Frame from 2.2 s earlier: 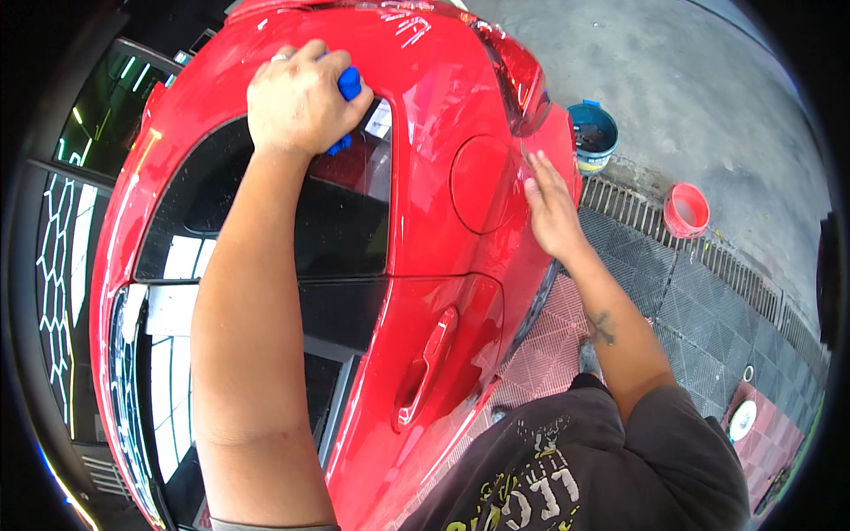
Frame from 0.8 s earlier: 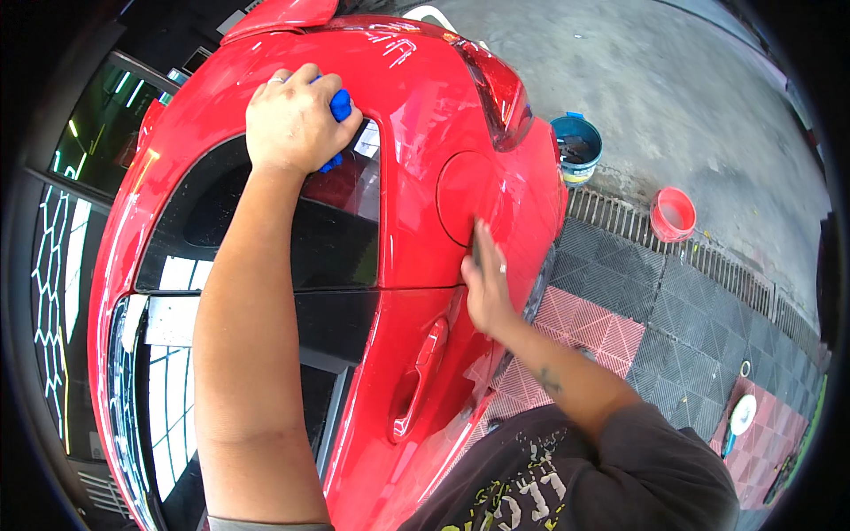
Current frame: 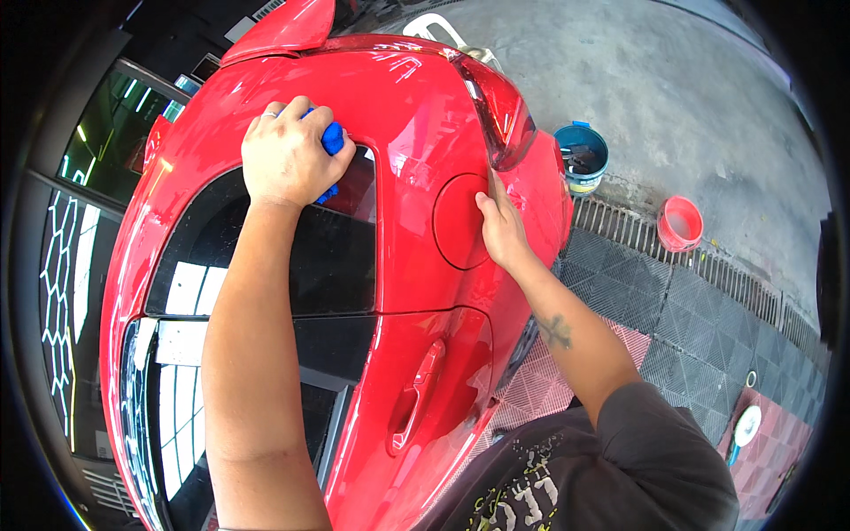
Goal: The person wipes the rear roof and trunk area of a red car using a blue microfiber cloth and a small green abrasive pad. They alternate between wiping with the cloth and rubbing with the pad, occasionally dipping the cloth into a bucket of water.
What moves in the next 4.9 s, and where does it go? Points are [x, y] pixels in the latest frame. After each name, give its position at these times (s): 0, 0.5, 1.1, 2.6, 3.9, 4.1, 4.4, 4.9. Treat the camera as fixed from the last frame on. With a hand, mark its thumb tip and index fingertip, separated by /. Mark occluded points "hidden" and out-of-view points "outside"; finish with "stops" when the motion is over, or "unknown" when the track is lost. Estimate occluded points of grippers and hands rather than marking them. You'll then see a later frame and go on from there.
blue microfiber cloth: [329, 146] [332, 150] [328, 132] [545, 95] [574, 180] [581, 183] [593, 188] [585, 151]
small gray-green abrasive pad: [493, 185] [458, 144] [468, 68] [731, 242] [593, 177] [596, 171] [601, 162] [608, 146]
left hand: [337, 132]/[320, 124] [338, 136]/[324, 126] [336, 137]/[323, 126] [539, 90]/[527, 90] [593, 187]/[581, 178] [594, 198]/[585, 190] [594, 194]/[586, 188] [574, 146]/[580, 150]
right hand: [483, 191]/[498, 169] [453, 167]/[469, 134] [472, 90]/[466, 80] [732, 247]/[735, 240] [601, 175]/[595, 174] [604, 192]/[602, 193] [599, 188]/[599, 188] [618, 143]/[624, 141]

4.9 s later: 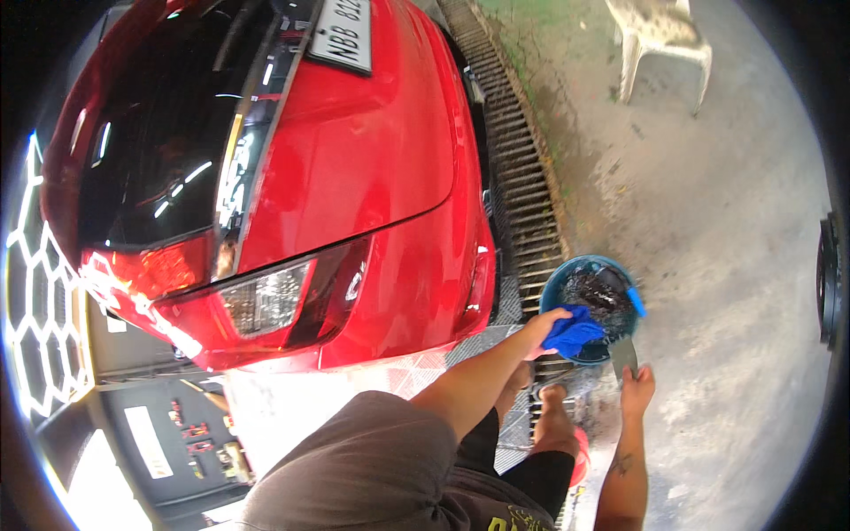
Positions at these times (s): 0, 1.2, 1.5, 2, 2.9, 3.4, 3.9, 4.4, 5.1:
blue microfiber cloth: [574, 332] [220, 393] [145, 353] [89, 304] [101, 278] [101, 280] [99, 284] [101, 279] [98, 286]
small gray-green abrasive pad: [623, 356] hidden hidden hidden hidden hidden hidden [175, 318] [187, 326]
left hand: [574, 312]/[582, 319] [182, 360]/[201, 359] [119, 350]/[131, 328] [80, 316]/[75, 286] [100, 277]/[79, 274] [98, 282]/[77, 276] [97, 284]/[76, 279] [100, 276]/[78, 273] [98, 284]/[75, 281]
right hand: [630, 373]/[637, 382] outside/[539, 526] outside/[535, 527] outside/[472, 527] [179, 328]/[171, 319] [161, 316]/[149, 308] [156, 315]/[153, 308] [178, 322]/[184, 313] [186, 336]/[205, 336]

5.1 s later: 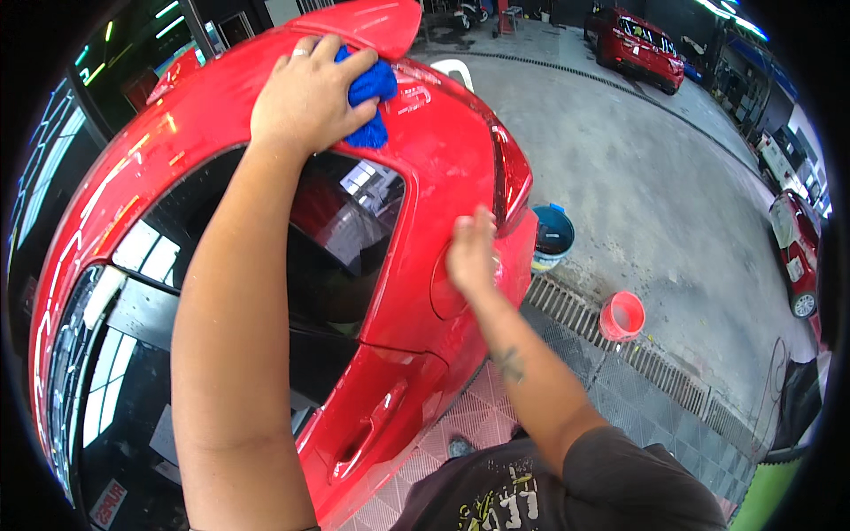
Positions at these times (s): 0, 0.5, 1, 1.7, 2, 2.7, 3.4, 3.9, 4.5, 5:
blue microfiber cloth: [369, 96] [345, 104] [332, 102] [338, 101] [339, 102] [350, 95] [349, 94] [345, 97] stops
small gray-green abrasive pad: [441, 228] [457, 227] [465, 174] [449, 227] [436, 147] [406, 101] [424, 233] [422, 154] [445, 139] [466, 215]
left hand: [362, 97]/[368, 50] [342, 110]/[344, 62] [329, 119]/[335, 71] [333, 114]/[338, 65] [331, 113]/[339, 68] [340, 107]/[351, 59] [338, 107]/[350, 58] [336, 111]/[347, 61] stops
right hand: [461, 218]/[480, 207] [450, 258]/[455, 221] [454, 210]/[463, 174] [438, 263]/[440, 215] [428, 187]/[432, 146] [404, 134]/[404, 101] [427, 279]/[419, 229] [417, 203]/[420, 154] [444, 176]/[445, 138] [457, 256]/[460, 216]

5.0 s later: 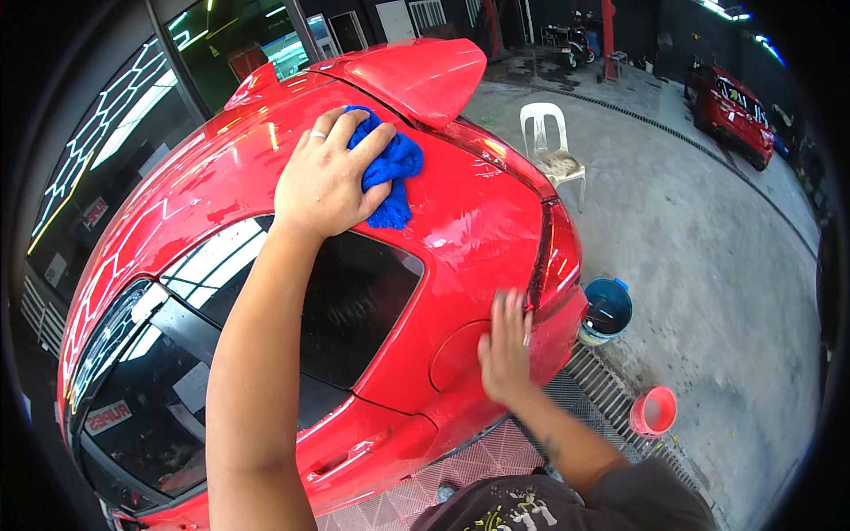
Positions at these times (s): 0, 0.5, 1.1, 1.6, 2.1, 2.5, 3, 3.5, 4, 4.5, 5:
blue microfiber cloth: [389, 166] [389, 168] [399, 161] [281, 139] [284, 138] [292, 135] [299, 128] [308, 125] [306, 125] [300, 126] [312, 131]
small gray-green abrasive pad: [506, 299] [505, 307] [637, 276] [523, 184] [421, 178] [464, 191] [401, 175] [361, 159] [358, 187] [389, 220] [427, 235]
left hand: [380, 176]/[392, 128] [378, 180]/[390, 130] [390, 168]/[398, 120] [272, 128]/[247, 104] [277, 130]/[247, 105] [286, 127]/[257, 101] [293, 124]/[264, 96] [302, 121]/[271, 93] [296, 123]/[268, 93] [291, 125]/[262, 95] [286, 124]/[265, 92]
right hand: [484, 337]/[499, 299] [488, 340]/[499, 305] [635, 268]/[639, 262] [543, 207]/[539, 195] [451, 217]/[422, 185] [490, 222]/[464, 196] [428, 215]/[397, 181] [389, 210]/[354, 173] [390, 233]/[354, 196] [413, 268]/[379, 229] [444, 282]/[414, 246]

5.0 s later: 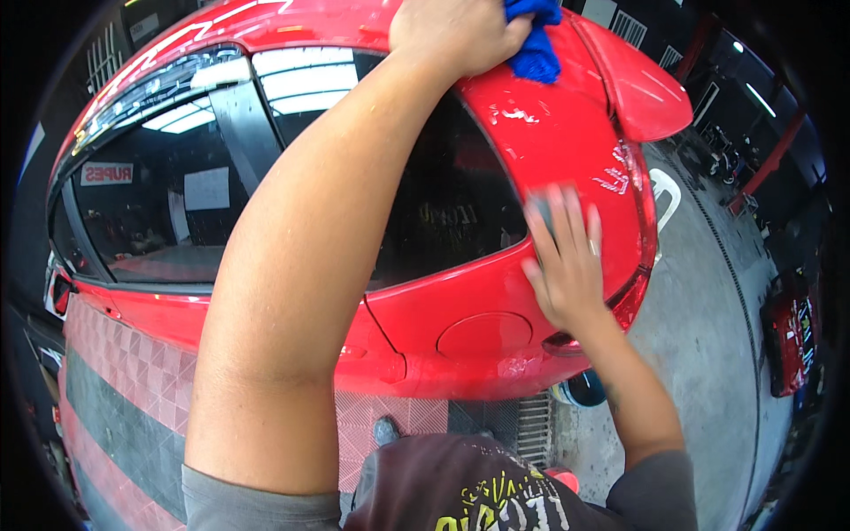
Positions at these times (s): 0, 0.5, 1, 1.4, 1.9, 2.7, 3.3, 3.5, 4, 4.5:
blue microfiber cloth: [534, 37] [546, 88] [562, 201] [444, 14] [462, 6] [444, 6] [430, 3] outside [445, 2] [445, 7]
small gray-green abrasive pad: [546, 210] [605, 432] [556, 437] [489, 486] hidden hidden hidden hidden hidden [459, 332]
left hand: [514, 10]/outside [556, 68]/[559, 12] [549, 244]/[575, 224] [455, 23]/outside [474, 9]/outside [456, 12]/outside [446, 8]/outside [445, 4]/outside [460, 9]/outside [457, 8]/outside
right hand: [525, 261]/[529, 210] [616, 437]/[617, 427] [551, 443]/[564, 436] [505, 484]/[508, 472] [475, 308]/[514, 299] [522, 283]/[549, 299] [541, 318]/[575, 311] [544, 315]/[578, 310] [501, 324]/[537, 328] [422, 335]/[469, 332]

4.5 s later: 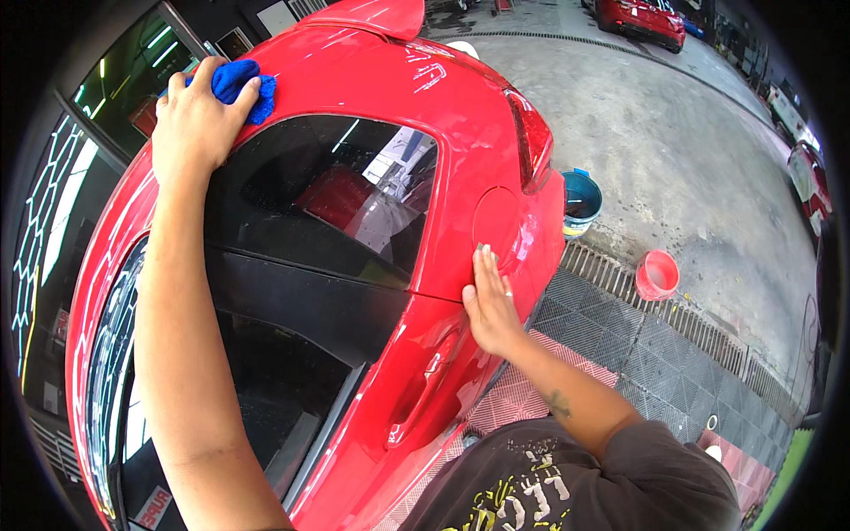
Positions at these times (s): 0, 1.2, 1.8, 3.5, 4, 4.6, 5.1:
blue microfiber cloth: [242, 90] [254, 79] [233, 89] [230, 83] [224, 87] [241, 80] [256, 71]
small gray-green abrasive pad: [481, 251] hidden [534, 226] [498, 295] [534, 301] hidden hidden
left hand: [252, 81]/[216, 59] [261, 71]/[224, 46] [246, 77]/[213, 56] [239, 76]/[211, 51] [240, 77]/[206, 57] [254, 72]/[219, 48] [261, 63]/[228, 37]
right hand: [467, 281]/[484, 245] [527, 196]/[537, 183] [548, 209]/[538, 197] [502, 335]/[488, 305] [535, 328]/[527, 297] [476, 312]/[489, 281] [478, 309]/[494, 277]

